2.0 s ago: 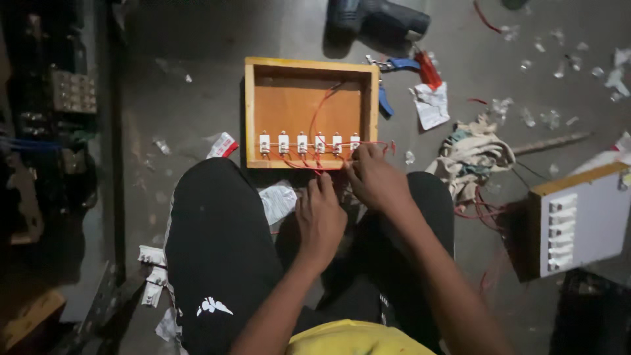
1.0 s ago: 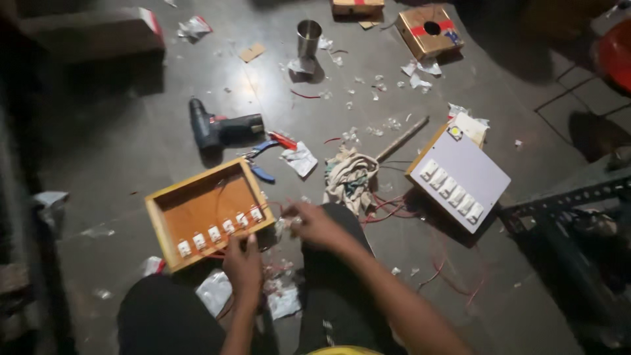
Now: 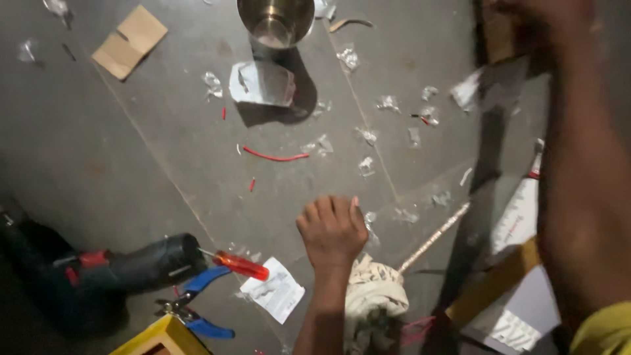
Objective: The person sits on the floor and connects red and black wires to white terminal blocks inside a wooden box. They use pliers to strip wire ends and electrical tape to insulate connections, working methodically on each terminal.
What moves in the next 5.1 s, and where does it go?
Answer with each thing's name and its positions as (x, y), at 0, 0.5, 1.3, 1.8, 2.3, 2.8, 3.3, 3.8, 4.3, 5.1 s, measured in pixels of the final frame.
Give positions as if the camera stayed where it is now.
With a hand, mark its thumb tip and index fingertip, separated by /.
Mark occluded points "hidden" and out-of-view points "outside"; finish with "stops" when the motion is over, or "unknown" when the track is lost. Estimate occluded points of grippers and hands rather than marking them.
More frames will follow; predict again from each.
cardboard wire box with red stripe: (513, 35) (424, 309) (419, 330) (370, 286) stops
blue-handled wire stripper pliers: (192, 304) (192, 304) (192, 304) (228, 322) outside outside outside outside outside outside
left hand: (356, 203)/(344, 210) (314, 233)/(288, 211) (467, 313)/(452, 277) outside outside outside outside outside outside outside
right hand: (507, 51)/(562, 9) (396, 288)/(437, 235) (387, 353)/(401, 327) (226, 340)/(230, 295) outside outside outside outside outside outside

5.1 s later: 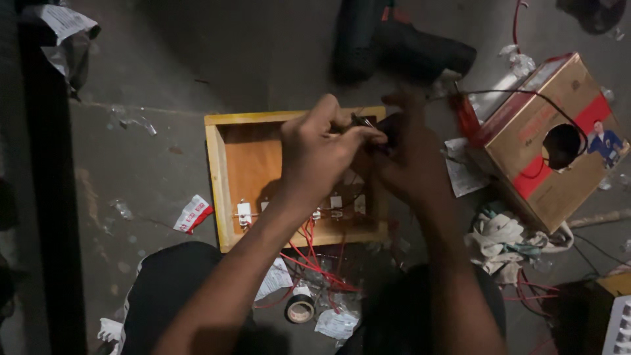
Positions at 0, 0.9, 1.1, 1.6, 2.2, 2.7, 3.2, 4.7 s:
blue-handled wire stripper pliers: (383, 132) (421, 195) stops
black wire: (363, 121) (336, 238) (347, 240) (350, 241) (349, 236) (339, 234) (340, 245) (350, 233)
left hand: (375, 125)/(340, 131) (347, 156)/(339, 154) (325, 135)/(324, 146) (333, 140)/(331, 145) (325, 139)/(336, 129) (324, 148)/(346, 132) (325, 145)/(340, 131) (320, 146)/(335, 129)
right hand: (373, 143)/(391, 95) (389, 122)/(391, 118) (350, 131)/(364, 124) (351, 125)/(363, 121) (347, 146)/(344, 126) (346, 131)/(379, 105) (347, 164)/(340, 144) (350, 132)/(352, 133)

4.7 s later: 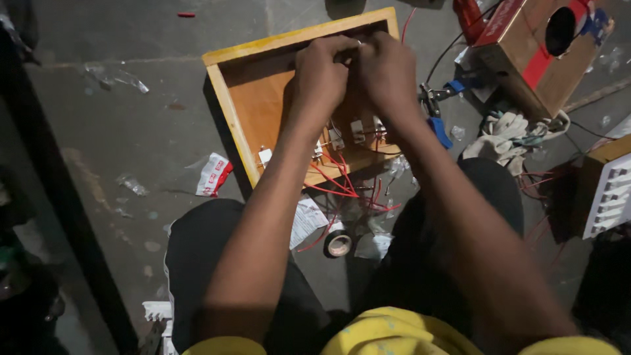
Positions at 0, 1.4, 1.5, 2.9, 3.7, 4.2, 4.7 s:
black wire: (380, 151) (418, 96) (421, 95) (429, 85) (429, 79) (426, 80) (431, 72)
left hand: (339, 63)/(352, 41) (335, 51)/(350, 42) (337, 52)/(351, 41) (348, 56)/(354, 44) (339, 56)/(352, 49) stops
right hand: (367, 44)/(368, 45) (357, 65)/(372, 36) (355, 58)/(369, 47) (372, 67)/(381, 40) (363, 73)/(377, 47) (390, 18)/(384, 34) (370, 63)/(372, 43)

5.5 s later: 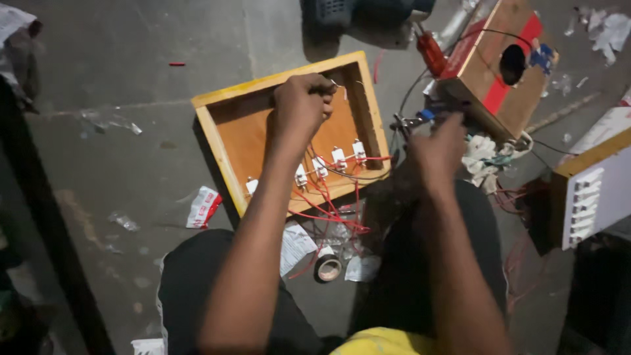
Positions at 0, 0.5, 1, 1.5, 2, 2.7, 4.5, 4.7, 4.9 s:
blue-handled wire stripper pliers: (414, 124) (561, 59) hidden hidden hidden hidden hidden hidden hidden
black electrical tape roll: (328, 268) (328, 268) (328, 268) (328, 268) (328, 268) (328, 268) (326, 268) (390, 293) outside
black wire: (365, 177) (377, 170) (417, 91) (411, 102) (417, 92) (411, 94) (392, 116) (413, 99) (413, 99)
left hand: (320, 94)/(334, 93) (320, 95)/(334, 95) (323, 98)/(337, 88) (324, 102)/(335, 87) (324, 99)/(338, 90) (319, 103)/(335, 90) (320, 119)/(303, 112) (344, 252)/(324, 236) outside
right hand: (416, 135)/(439, 121) (513, 145)/(517, 126) (362, 106)/(359, 82) (345, 102)/(353, 93) (362, 101)/(365, 84) (352, 93)/(360, 96) (319, 287)/(319, 251) (425, 332)/(414, 302) outside

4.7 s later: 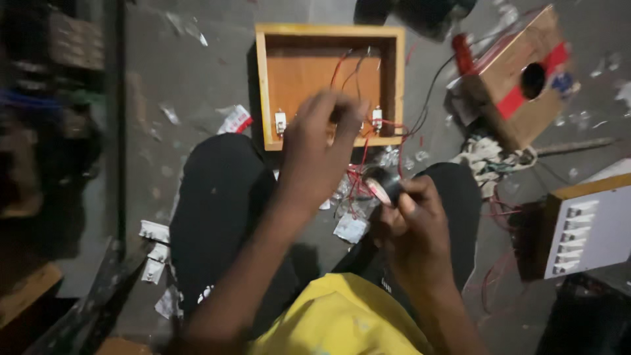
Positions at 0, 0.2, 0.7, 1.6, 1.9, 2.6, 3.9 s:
black electrical tape roll: (383, 186) (440, 290) outside hidden hidden outside (349, 161)
black wire: (424, 106) (424, 106) (424, 106) (424, 106) (424, 106) (424, 106) (494, 54)
left hand: (367, 110)/(354, 110) (440, 330)/(428, 246) outside unknown
right hand: (402, 204)/(399, 192) (429, 320)/(450, 293) outside unknown

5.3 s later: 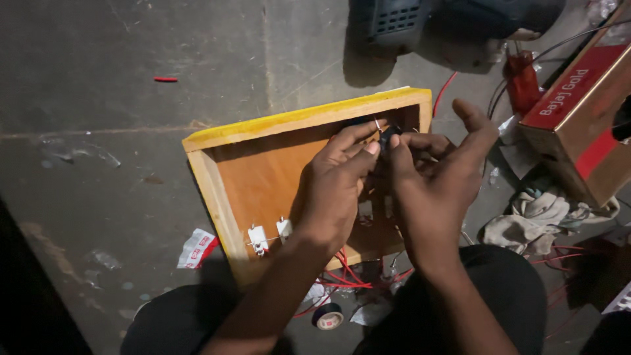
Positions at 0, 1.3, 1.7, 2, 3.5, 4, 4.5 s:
black wire: (493, 104) (481, 135) (480, 142) (484, 137) (481, 107) (472, 146) (480, 106)
strip of black tape: (388, 138) (371, 143) (380, 139) (378, 145) (373, 149) (375, 148) (369, 147)
left hand: (374, 147)/(384, 127) (368, 170)/(376, 127) (370, 167)/(375, 129) (377, 155)/(373, 147) (375, 158)/(368, 153) (364, 169)/(364, 164) (365, 177)/(365, 170)
right hand: (399, 143)/(459, 104) (371, 154)/(415, 99) (381, 146)/(423, 109) (388, 144)/(421, 104) (382, 141)/(423, 109) (366, 153)/(405, 124) (376, 142)/(413, 117)

